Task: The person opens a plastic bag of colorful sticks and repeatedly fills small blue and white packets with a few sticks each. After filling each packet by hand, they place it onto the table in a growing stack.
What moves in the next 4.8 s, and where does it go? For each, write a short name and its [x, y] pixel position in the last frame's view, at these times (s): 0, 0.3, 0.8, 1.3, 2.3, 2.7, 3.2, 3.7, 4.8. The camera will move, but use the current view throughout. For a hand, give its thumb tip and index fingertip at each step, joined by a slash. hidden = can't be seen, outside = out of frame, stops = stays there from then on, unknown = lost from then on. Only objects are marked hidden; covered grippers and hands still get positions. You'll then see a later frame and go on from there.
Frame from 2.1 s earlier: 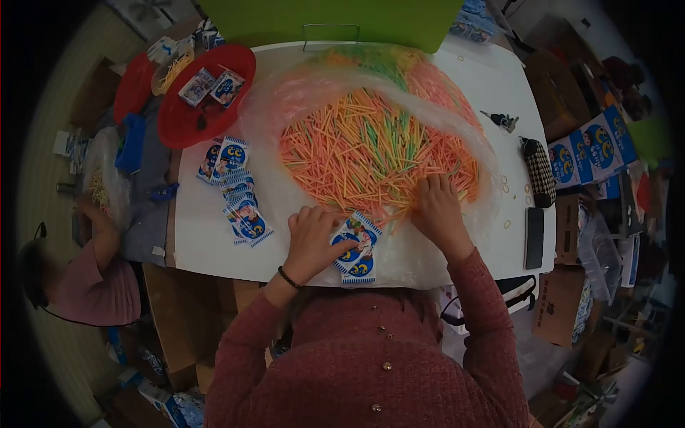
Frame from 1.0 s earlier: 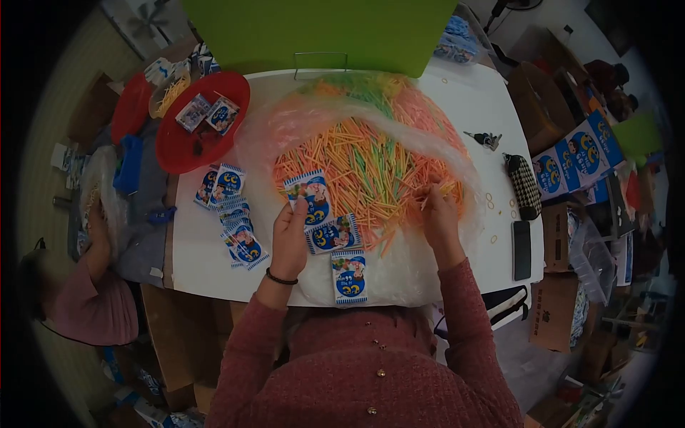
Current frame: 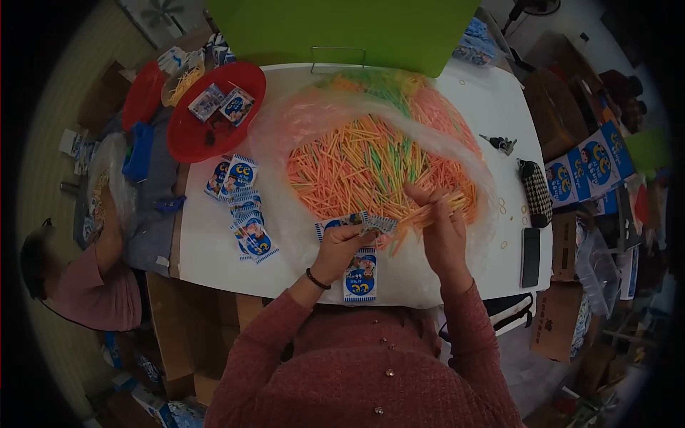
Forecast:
blue and white packet: [371, 227] [373, 231] [374, 222] [301, 248] [256, 246] stops
blue and white packet: [332, 227] [332, 227] [332, 227] [332, 227] [353, 229] [349, 217] [351, 218] [365, 218] [373, 225]
bunch of colorful sticks: [435, 209] [404, 214] [385, 216] hidden hidden hidden hidden hidden hidden
bunch of colorful sticks: hidden hidden hidden hidden hidden hidden [427, 189] [426, 204] [425, 209]
left hand: [370, 235]/[379, 230] [373, 237]/[381, 228] [372, 231]/[380, 209] [303, 255]/[300, 238] [334, 214]/[337, 205] [342, 214]/[347, 209] [346, 219]/[353, 214] [359, 218]/[367, 212] [371, 234]/[380, 228]
right hand: [442, 199]/[426, 197] [399, 210]/[390, 214] [397, 228]/[400, 208] [364, 249]/[362, 236] [446, 215]/[445, 207] [399, 188]/[422, 196] [421, 197]/[424, 194] [419, 196]/[417, 189] [424, 203]/[411, 203]

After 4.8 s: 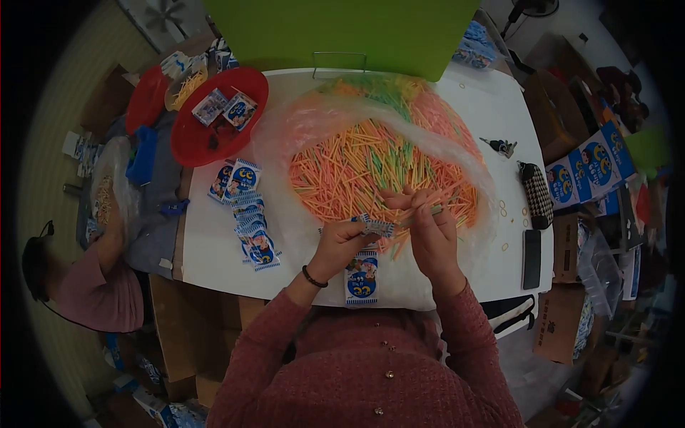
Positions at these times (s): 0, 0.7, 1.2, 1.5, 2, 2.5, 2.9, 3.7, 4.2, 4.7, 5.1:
blue and white packet: [374, 228] [373, 228] [377, 213] [363, 223] [259, 248] [264, 255] stops
blue and white packet: [363, 240] [363, 240] [363, 240] [363, 240] [363, 240] [354, 233] [343, 215] [389, 199] [374, 201] [373, 212] [370, 214]
bunch of colorful sticks: [424, 211] [399, 217] [392, 206] hidden hidden hidden hidden hidden hidden hidden hidden
bunch of colorful sticks: hidden hidden hidden hidden hidden hidden hidden [430, 205] [452, 191] [442, 197] [432, 200]
left hand: [373, 237]/[381, 231] [376, 237]/[384, 226] [375, 221]/[385, 198] [372, 235]/[375, 204] [254, 235]/[244, 218] [342, 228]/[342, 213] [336, 216]/[339, 205] [386, 199]/[394, 190] [367, 200]/[377, 198] [369, 212]/[377, 213] [364, 213]/[374, 213]
right hand: [424, 205]/[410, 206] [388, 227]/[381, 222] [400, 214]/[400, 201] [390, 220]/[390, 216] [436, 216]/[434, 211] [434, 218]/[443, 209] [406, 220]/[423, 211] [414, 206]/[417, 194] [449, 180]/[439, 178] [431, 200]/[428, 194] [423, 203]/[418, 199]

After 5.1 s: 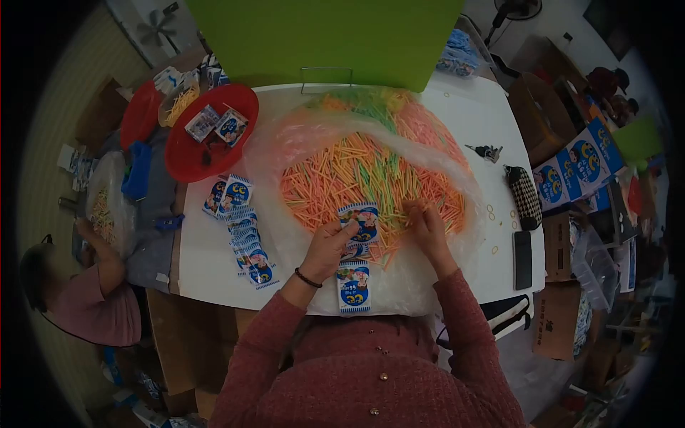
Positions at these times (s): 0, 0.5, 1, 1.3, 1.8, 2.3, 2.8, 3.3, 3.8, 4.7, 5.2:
blue and white packet: [359, 224] [361, 224] [362, 230] [358, 228] [355, 231] [371, 210] [256, 265] [253, 245] stops
blue and white packet: [355, 250] [355, 250] [355, 250] [355, 250] [355, 250] [355, 250] [355, 250] [355, 250] [342, 239] [331, 214] [333, 210]
bunch of colorful sticks: [420, 208] [415, 206] [428, 204] [422, 208] [385, 222] [377, 207] hidden hidden hidden hidden hidden
left hand: [353, 223]/[363, 223] [353, 224]/[364, 226] [356, 234]/[364, 231] [351, 236]/[360, 230] [358, 242]/[366, 231] [364, 222]/[372, 203] [256, 262]/[245, 252] [311, 245]/[298, 224] [328, 235]/[328, 225] [330, 217]/[337, 211] [332, 214]/[341, 208]
right hand: [410, 211]/[406, 208] [410, 205]/[409, 201] [419, 202]/[414, 201] [419, 204]/[411, 202] [375, 232]/[368, 230] [387, 217]/[386, 199] [409, 227]/[406, 222] [421, 241]/[423, 224] [410, 228]/[412, 223] [385, 221]/[394, 196] [396, 213]/[392, 205]

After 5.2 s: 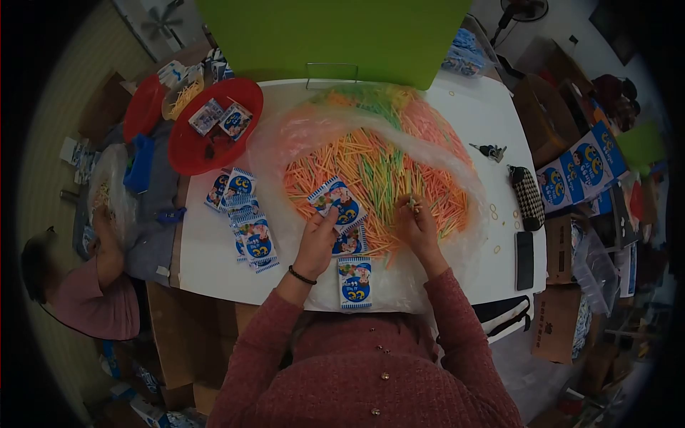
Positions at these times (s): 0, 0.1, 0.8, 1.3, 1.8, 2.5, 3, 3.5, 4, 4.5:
blue and white packet: [337, 204] [338, 204] [356, 224] [364, 227] [373, 198] [377, 185] [354, 199] [373, 212] [378, 219] [371, 219]
bunch of colorful sticks: [412, 204] [406, 205] [429, 203] [386, 213] [390, 187] hidden hidden hidden hidden hidden
bunch of colorful sticks: hidden hidden hidden hidden hidden hidden [400, 207] [409, 200] [399, 198] [384, 211]
left hand: [335, 209]/[345, 203] [334, 207]/[346, 202] [356, 229]/[364, 223] [365, 234]/[373, 225] [374, 201]/[382, 188] [380, 191]/[382, 179] [362, 202]/[363, 195] [379, 218]/[377, 207] [386, 226]/[386, 212] [384, 221]/[382, 204]
right hand: [399, 209]/[396, 201] [402, 209]/[398, 201] [426, 201]/[416, 196] [376, 220]/[370, 214] [391, 202]/[387, 173] [407, 211]/[415, 203] [393, 212]/[400, 213] [395, 208]/[395, 203] [387, 206]/[391, 203] [379, 221]/[382, 205]

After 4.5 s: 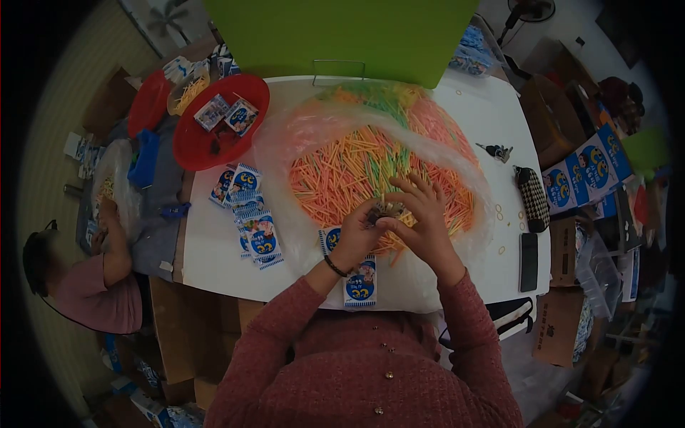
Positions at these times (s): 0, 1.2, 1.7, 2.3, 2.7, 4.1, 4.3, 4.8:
blue and white packet: [377, 217] [257, 230] [265, 236] stops
blue and white packet: [331, 239] [331, 239] [351, 240] [335, 214] [315, 197] [360, 227] [364, 233] [378, 238]
bunch of colorful sticks: hidden hidden hidden [399, 200] [422, 201] [428, 210] [442, 211] [400, 223]
left hand: [389, 220]/[388, 202] [260, 222]/[254, 215] [345, 236]/[344, 227] [329, 219]/[330, 202] [317, 201]/[318, 188] [361, 223]/[372, 223] [365, 231]/[372, 229] [383, 251]/[386, 242]
right hand: [384, 219]/[388, 203] [409, 226]/[409, 216] [400, 203]/[409, 197] [397, 207]/[398, 207] [411, 205]/[408, 196] [420, 213]/[416, 207] [445, 201]/[435, 201] [406, 211]/[397, 219]

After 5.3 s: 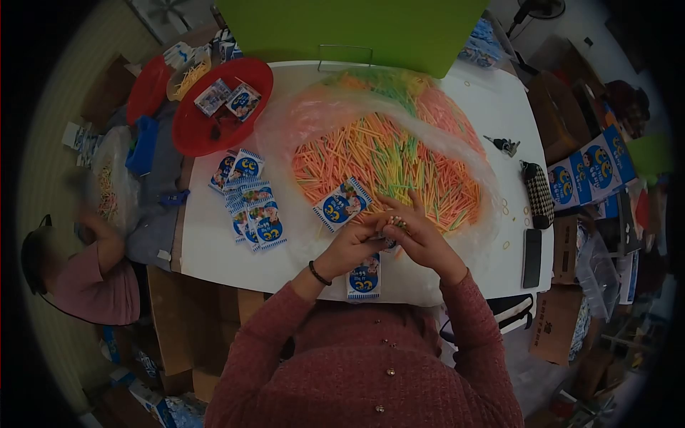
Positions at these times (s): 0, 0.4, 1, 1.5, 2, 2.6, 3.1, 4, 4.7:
blue and white packet: [385, 235] [381, 218] [318, 239] [264, 230] stops
blue and white packet: [342, 204] [342, 204] [342, 204] [346, 200] [360, 194] [359, 210] [364, 210] [366, 215] [375, 220]
bunch of colorful sticks: hidden hidden hidden hidden hidden [449, 196] [447, 184] [411, 200] [395, 205]
left hand: [385, 245]/[396, 225] [381, 225]/[392, 205] [321, 234]/[318, 216] [343, 203]/[336, 189] [334, 193]/[340, 176] [353, 204]/[362, 200] [353, 200]/[367, 198] [369, 214]/[376, 211] [371, 223]/[379, 211]
right hand: [387, 232]/[379, 225] [403, 222]/[408, 190] [380, 244]/[386, 235] [455, 202]/[454, 201] [465, 218]/[458, 207] [433, 197]/[435, 186] [435, 177]/[436, 173] [402, 200]/[397, 200] [386, 210]/[377, 212]

